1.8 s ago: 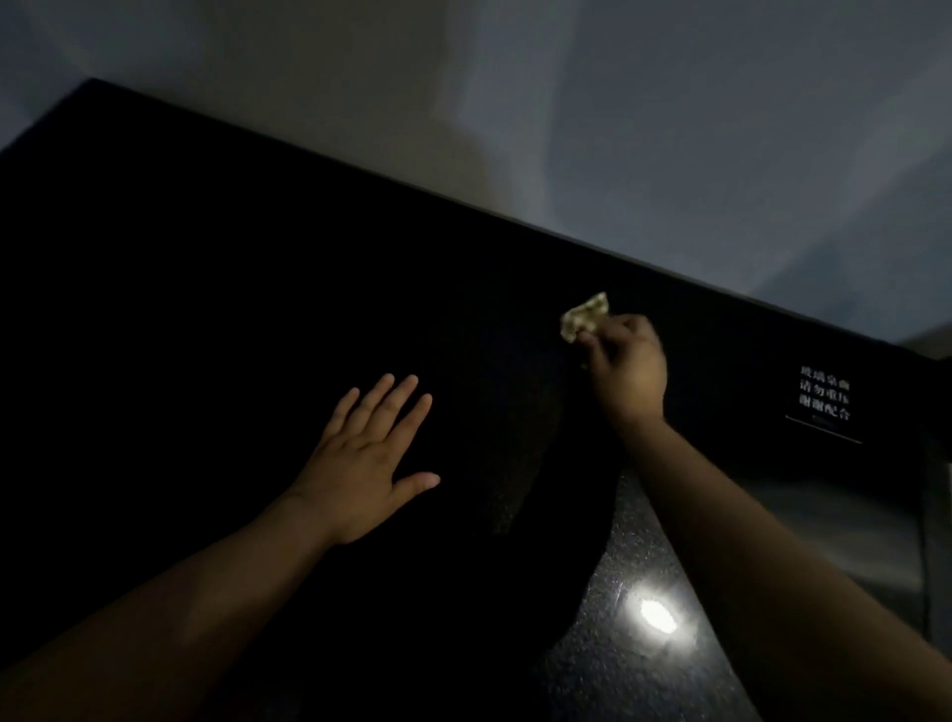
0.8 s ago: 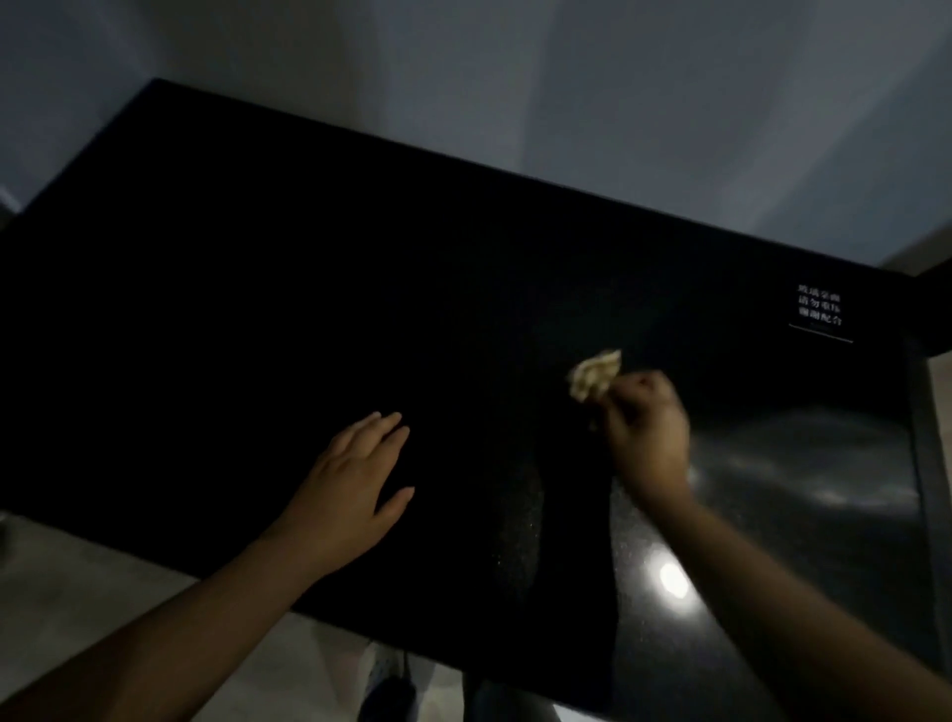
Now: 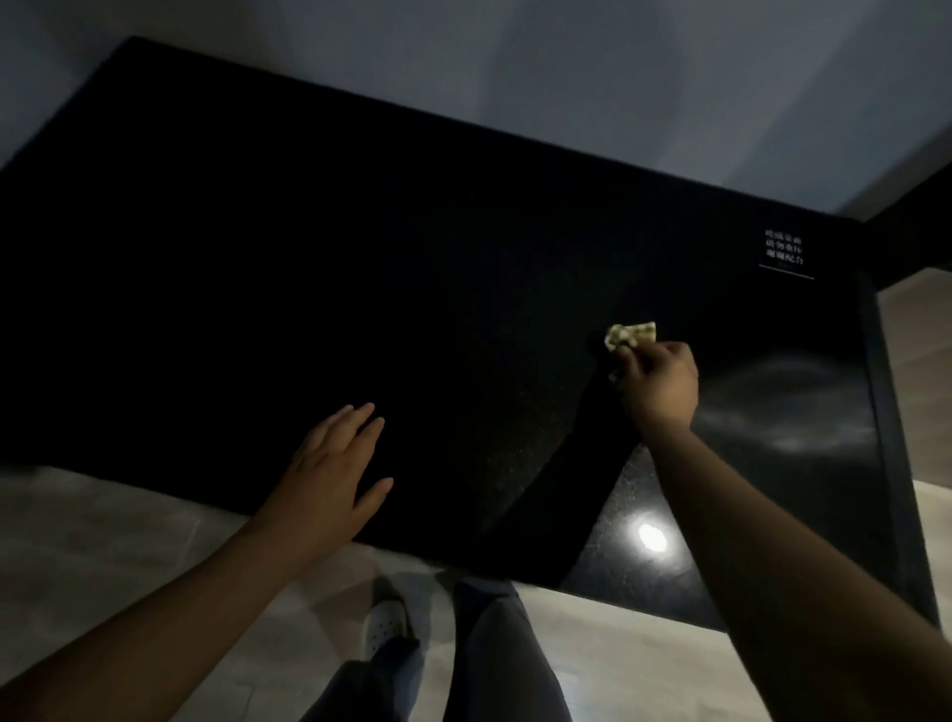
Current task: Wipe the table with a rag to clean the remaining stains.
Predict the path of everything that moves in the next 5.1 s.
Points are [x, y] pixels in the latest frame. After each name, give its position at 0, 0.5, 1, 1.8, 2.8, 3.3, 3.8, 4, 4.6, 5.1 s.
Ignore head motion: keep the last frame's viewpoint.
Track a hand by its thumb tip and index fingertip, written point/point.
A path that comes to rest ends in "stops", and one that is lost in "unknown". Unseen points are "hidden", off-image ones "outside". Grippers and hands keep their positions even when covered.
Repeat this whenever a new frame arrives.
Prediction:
small yellow checkered rag: [629, 338] [555, 449] [419, 550] [579, 219] [529, 174] [542, 135] [554, 149] [520, 177] [511, 211] [534, 238]
left hand: [394, 471]/[382, 407] [360, 511]/[352, 443] [277, 546]/[279, 477] [389, 309]/[383, 260] [427, 228]/[408, 193] [426, 245]/[409, 209] [426, 240]/[407, 200] [427, 234]/[408, 198] [422, 255]/[408, 202] [372, 331]/[367, 287]
right hand: [625, 350]/[632, 343] [552, 473]/[546, 465] [418, 571]/[413, 576] [579, 227]/[581, 221] [533, 190]/[530, 182] [542, 148]/[542, 143] [553, 160]/[553, 159] [524, 191]/[524, 189] [510, 223]/[508, 220] [532, 254]/[534, 246]

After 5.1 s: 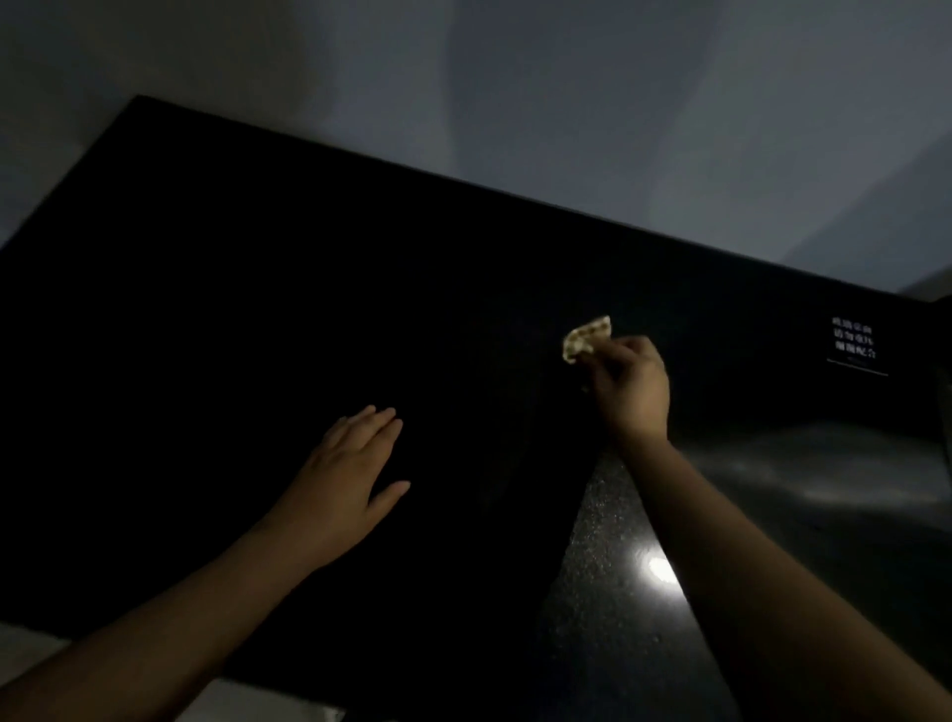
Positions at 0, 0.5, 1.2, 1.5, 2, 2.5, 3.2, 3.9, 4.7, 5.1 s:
small yellow checkered rag: [586, 339] [514, 508] [509, 560] outside [613, 526] [417, 706] [525, 441] [541, 186] [521, 191] [502, 234]
left hand: [416, 477]/[404, 406] [403, 515]/[391, 430] [312, 656]/[304, 558] [260, 697]/[257, 599] [295, 626]/[284, 532] [299, 612]/[294, 530] [258, 546]/[253, 464] [356, 325]/[336, 275] [354, 328]/[336, 283] [352, 326]/[330, 272]
right hand: [584, 359]/[584, 346] [519, 532]/[510, 528] [505, 593]/[502, 569] outside [613, 556]/[616, 536] outside/[417, 717] [524, 462]/[531, 443] [546, 195]/[549, 192] [512, 202]/[519, 198] [500, 251]/[497, 243]

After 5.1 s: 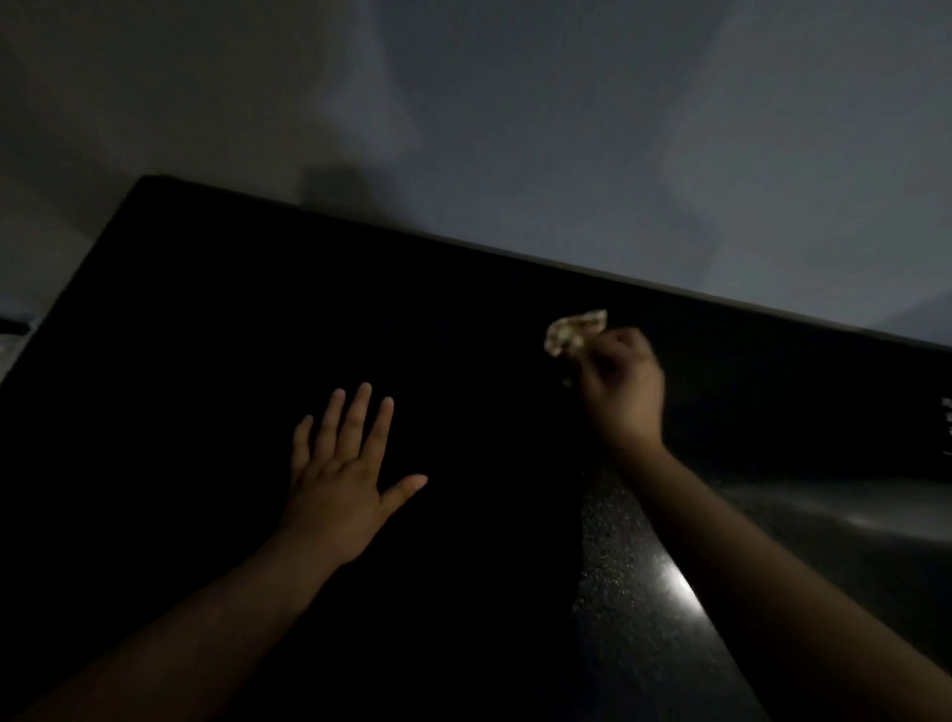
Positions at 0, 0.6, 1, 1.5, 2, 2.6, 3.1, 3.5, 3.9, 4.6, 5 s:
small yellow checkered rag: [574, 333] [569, 398] [516, 471] [493, 460] [598, 449] [510, 506] [565, 601] [478, 682] [554, 655] outside [464, 706]
left hand: [419, 472]/[380, 391] [419, 478]/[383, 393] [428, 476]/[385, 394] [420, 474]/[385, 395] [352, 670]/[349, 541] [353, 637]/[339, 547] [351, 641]/[339, 547] [353, 633]/[338, 545] [352, 629]/[334, 547] [350, 633]/[331, 551] [348, 640]/[332, 548]
right hand: [573, 354]/[568, 343] [570, 423]/[564, 414] [520, 498]/[511, 482] [499, 490]/[491, 471] [595, 469]/[602, 449] [511, 533]/[510, 507] [563, 640]/[560, 620] outside/[476, 693] [546, 684]/[548, 657] outside outside

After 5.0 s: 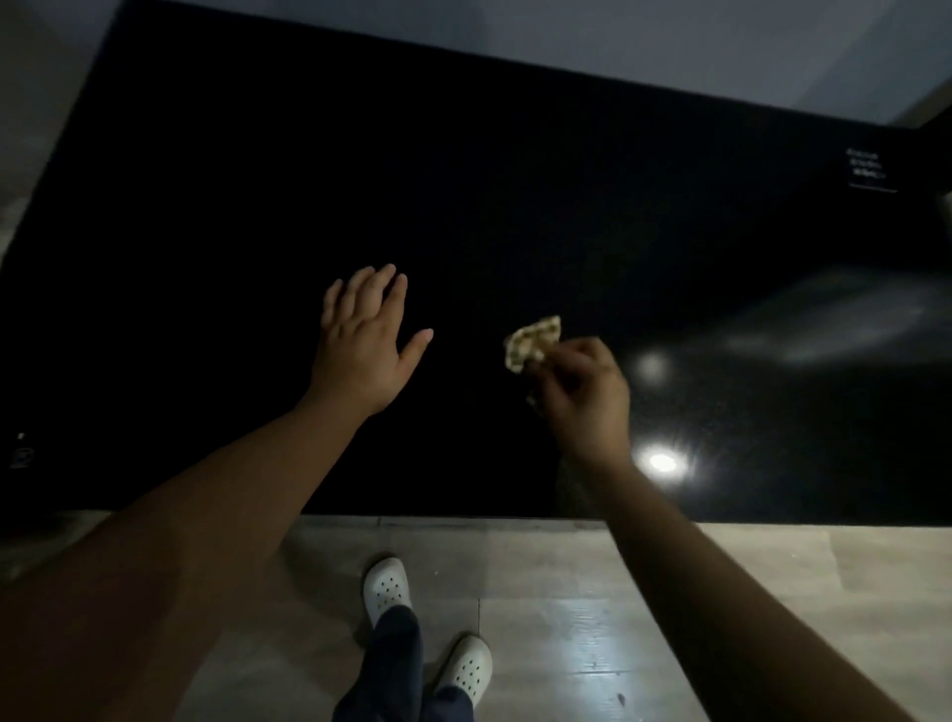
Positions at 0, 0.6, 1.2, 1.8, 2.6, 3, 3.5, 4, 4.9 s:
small yellow checkered rag: [531, 344] [522, 162] [508, 38] [492, 79] [521, 127] [527, 119] [496, 186] [437, 256] [517, 259]
left hand: [428, 325]/[395, 276] [405, 255]/[390, 243] [378, 185]/[353, 157] [377, 182]/[352, 156] [375, 181]/[352, 155] [377, 180]/[353, 153] [378, 188]/[352, 155] [379, 188]/[355, 149] [350, 334]/[348, 308]
right hand: [535, 366]/[528, 358] [527, 173]/[527, 161] [510, 46]/[514, 40] [493, 92]/[495, 95] [519, 149]/[522, 136] [524, 134]/[529, 126] [494, 208]/[491, 197] [440, 279]/[433, 261] [512, 281]/[516, 269]

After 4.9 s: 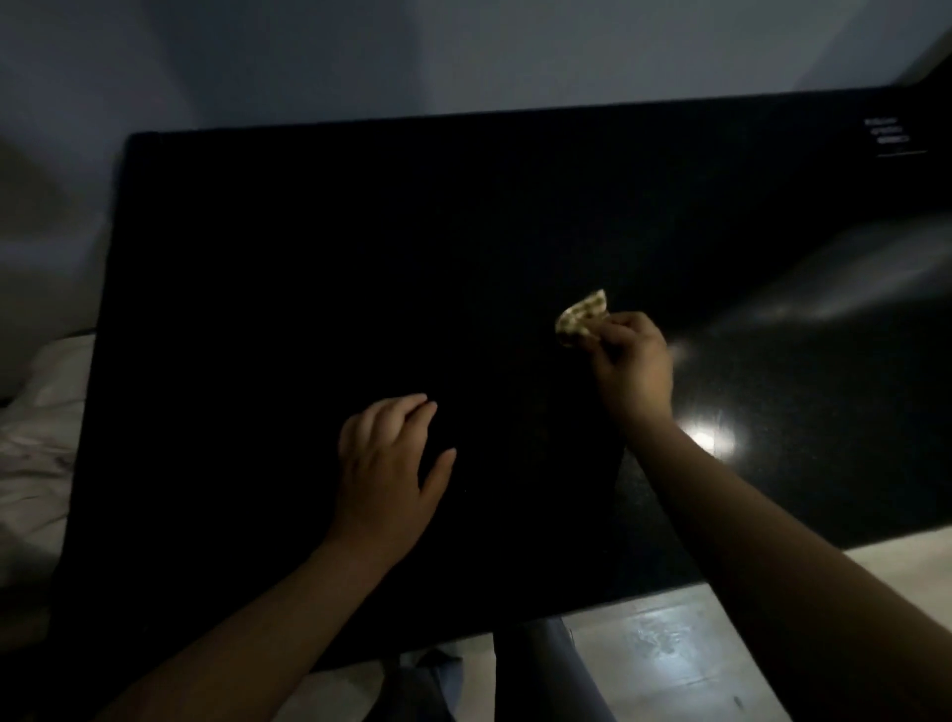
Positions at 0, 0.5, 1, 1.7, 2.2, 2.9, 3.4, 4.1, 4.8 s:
small yellow checkered rag: [582, 317] [596, 344] [558, 538] [635, 377] [528, 305] [476, 111] [431, 129] [430, 190] [440, 252]
left hand: [447, 442]/[429, 408] [453, 465]/[435, 423] [452, 468]/[436, 423] [453, 467]/[438, 424] [395, 404]/[395, 378] [370, 265]/[354, 248] stops
right hand: [582, 340]/[581, 326] [604, 365]/[597, 355] [572, 567]/[561, 541] [639, 396]/[639, 380] [534, 324]/[531, 311] [482, 120]/[486, 112] [435, 140]/[439, 141] [440, 202]/[434, 195] [454, 264]/[441, 259]

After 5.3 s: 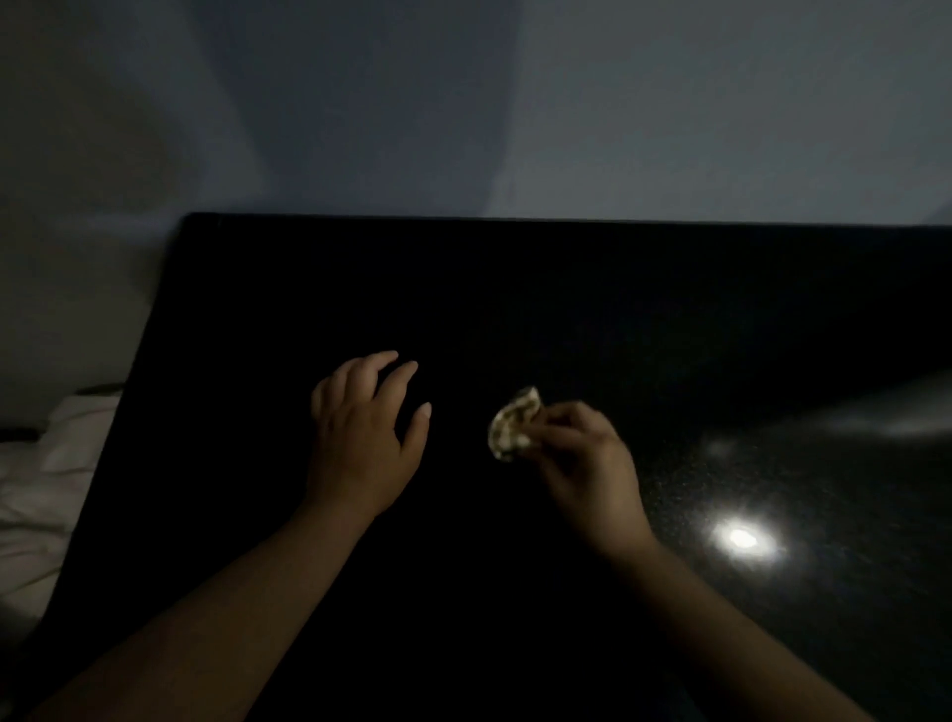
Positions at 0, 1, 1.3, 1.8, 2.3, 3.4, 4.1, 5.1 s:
small yellow checkered rag: [515, 424] [557, 429] [572, 449] [520, 634] [531, 660] outside outside [517, 319]
left hand: [423, 400]/[408, 365] [422, 401]/[407, 362] [424, 404]/[409, 365] [423, 610]/[421, 551] [419, 629]/[415, 561] outside outside [309, 434]/[310, 393]
right hand: [524, 449]/[509, 426] [559, 457]/[555, 438] [577, 472]/[571, 470] [530, 665]/[519, 652] [543, 701]/[527, 669] outside outside [530, 341]/[528, 315]

